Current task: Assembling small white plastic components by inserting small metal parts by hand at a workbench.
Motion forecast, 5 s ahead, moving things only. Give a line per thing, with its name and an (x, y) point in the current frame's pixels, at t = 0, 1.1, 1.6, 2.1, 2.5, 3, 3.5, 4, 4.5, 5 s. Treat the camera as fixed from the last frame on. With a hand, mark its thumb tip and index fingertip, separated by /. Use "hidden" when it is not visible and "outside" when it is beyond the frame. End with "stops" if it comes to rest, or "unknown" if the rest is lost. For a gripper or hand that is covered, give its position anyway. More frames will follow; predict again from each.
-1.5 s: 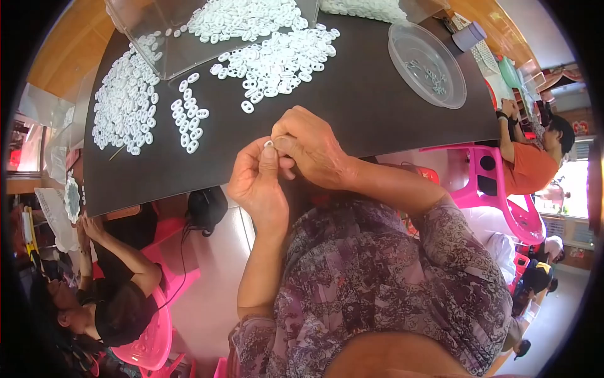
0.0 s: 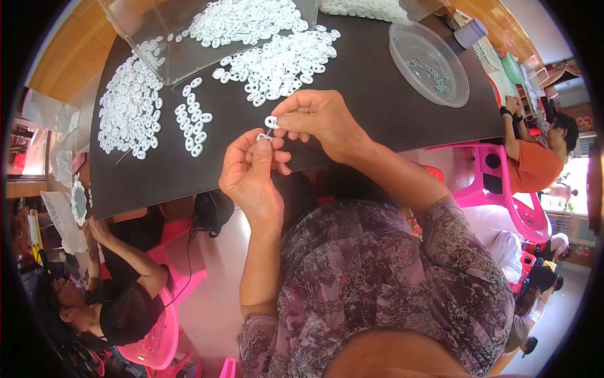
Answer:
white oval plastic piece: (263, 138) (264, 142) (264, 140) (260, 141) (241, 144) (251, 146) (264, 147) stops
white oval plastic piece: (272, 122) (268, 129) (266, 130) (283, 108) (274, 111) stops
left hand: (260, 138)/(261, 131) (262, 140)/(263, 135) (262, 140)/(263, 132) (257, 140)/(259, 134) (238, 144)/(237, 137) (249, 146)/(249, 137) (262, 145)/(263, 137) (269, 148)/(266, 140) (266, 148)/(262, 133) (270, 150)/(258, 133)
right hand: (281, 119)/(276, 118) (278, 127)/(276, 126) (275, 128)/(274, 126) (291, 106)/(287, 98) (281, 131)/(277, 126) (281, 139)/(283, 137) (273, 142)/(271, 131) (275, 143)/(271, 135) (274, 142)/(268, 136) (275, 145)/(273, 142)

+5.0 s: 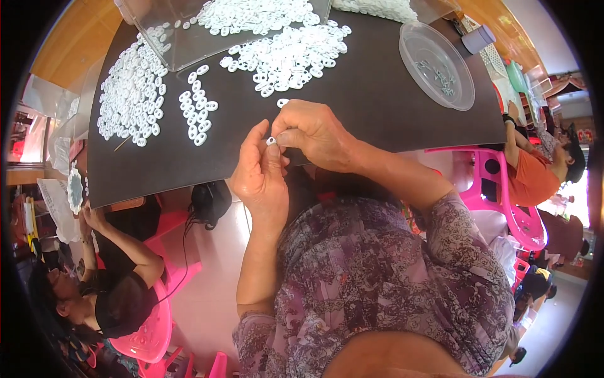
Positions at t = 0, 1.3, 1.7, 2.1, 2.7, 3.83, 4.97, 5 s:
white oval plastic piece: (271, 142) (257, 135) (268, 136) (261, 140) (264, 138) (274, 137) (274, 145) (274, 145)
white oval plastic piece: (283, 103) (280, 129) (285, 130) (277, 133) (283, 124) (280, 123) (283, 131) (283, 131)
small metal pin: hidden (262, 128) (273, 130) (266, 133) (267, 132) (277, 131) (279, 140) (280, 140)
left hand: (276, 142)/(265, 124) (259, 134)/(256, 122) (276, 135)/(269, 124) (274, 138)/(262, 127) (265, 137)/(263, 127) (274, 135)/(273, 128) (275, 142)/(278, 136) (275, 142)/(278, 135)
right hand: (281, 138)/(279, 134) (285, 120)/(280, 123) (285, 118)/(285, 124) (284, 136)/(277, 129) (287, 117)/(279, 120) (283, 116)/(277, 116) (287, 122)/(281, 123) (286, 122)/(281, 123)

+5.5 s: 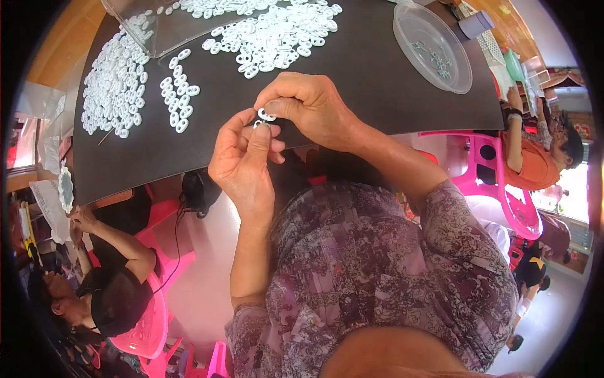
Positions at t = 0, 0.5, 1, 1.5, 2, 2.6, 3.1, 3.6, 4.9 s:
white oval plastic piece: (261, 125) (262, 122) (263, 117) (271, 119) (287, 131) (302, 165) (284, 166) (291, 154) (287, 113)
white oval plastic piece: (266, 114) (264, 115) (263, 111) (272, 113) (288, 125) (302, 158) (284, 159) (291, 147) (288, 109)
left hand: (260, 123)/(255, 110) (262, 119)/(256, 106) (255, 116)/(252, 103) (260, 117)/(259, 107) (279, 134)/(270, 113) (285, 169)/(281, 146) (270, 172)/(262, 147) (275, 159)/(273, 135) (270, 116)/(274, 108)
right hand: (270, 105)/(265, 104) (274, 105)/(266, 106) (278, 117)/(265, 105) (281, 122)/(274, 102) (297, 134)/(294, 113) (308, 169)/(315, 149) (286, 172)/(291, 150) (290, 160)/(299, 136) (287, 112)/(292, 99)

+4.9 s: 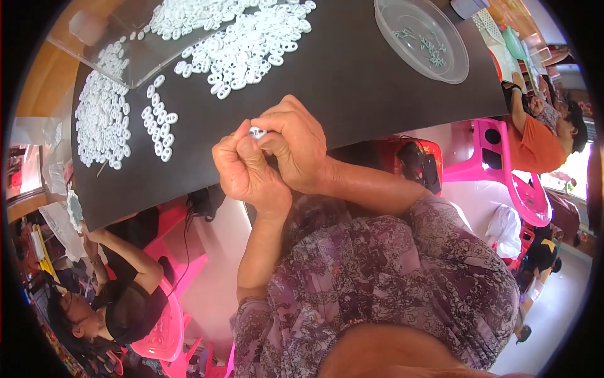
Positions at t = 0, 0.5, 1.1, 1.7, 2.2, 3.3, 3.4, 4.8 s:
white oval plastic piece: (258, 135) (252, 129) (245, 137) (333, 36) hidden hidden hidden hidden
white oval plastic piece: (258, 130) (252, 123) (245, 134) (335, 32) hidden hidden hidden hidden
left hand: (240, 141)/(246, 130) (230, 136)/(236, 121) (232, 145)/(237, 133) (265, 119)/(258, 102) (226, 103)/(219, 93) (184, 67)/(178, 63) (187, 65)/(180, 65) (280, 109)/(276, 111)
right hand: (257, 134)/(259, 122) (253, 132)/(256, 110) (249, 136)/(249, 124) (338, 36)/(340, 26) outside (341, 46)/(335, 41) (343, 47)/(336, 42) (394, 35)/(390, 30)

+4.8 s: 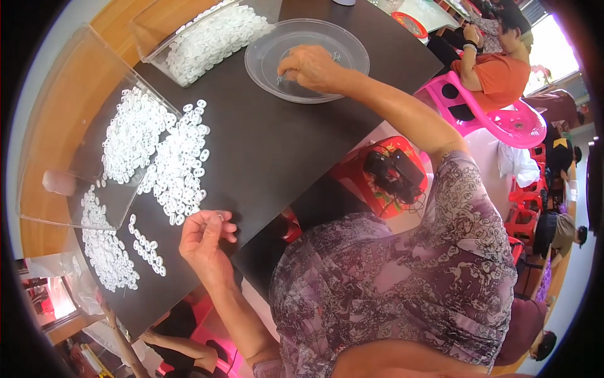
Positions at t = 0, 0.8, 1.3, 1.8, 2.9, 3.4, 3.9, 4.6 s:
white oval plastic piece: (220, 216) (222, 223) (209, 226) (214, 229) (208, 237) (207, 240) (208, 242) (203, 243)
left hand: (214, 213)/(214, 214) (218, 223)/(219, 220) (209, 227)/(201, 218) (213, 233)/(206, 226) (205, 239)/(206, 232) (205, 241)/(207, 235) stops
right hand: (289, 74)/(283, 71) (284, 73)/(285, 71) (294, 59)/(295, 53) (262, 122)/(253, 120) (214, 231)/(209, 226) (213, 235)/(207, 228) stops

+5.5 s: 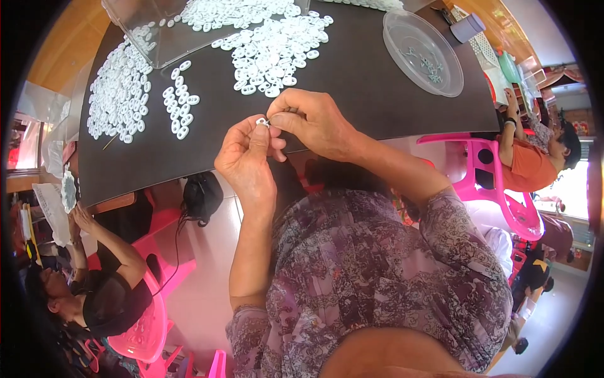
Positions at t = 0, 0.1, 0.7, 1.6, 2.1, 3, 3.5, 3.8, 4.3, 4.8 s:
white oval plastic piece: hidden hidden hidden (284, 102) (283, 101) (276, 104) (277, 116) (276, 112) (280, 113) (275, 110)
right hand: (278, 118)/(276, 118) (278, 118)/(278, 118) (272, 126)/(281, 125) (296, 93)/(292, 91) (288, 103)/(288, 96) (286, 100)/(279, 100) (287, 114)/(278, 107) (283, 118)/(275, 108) (288, 114)/(278, 102) (283, 110)/(274, 101)

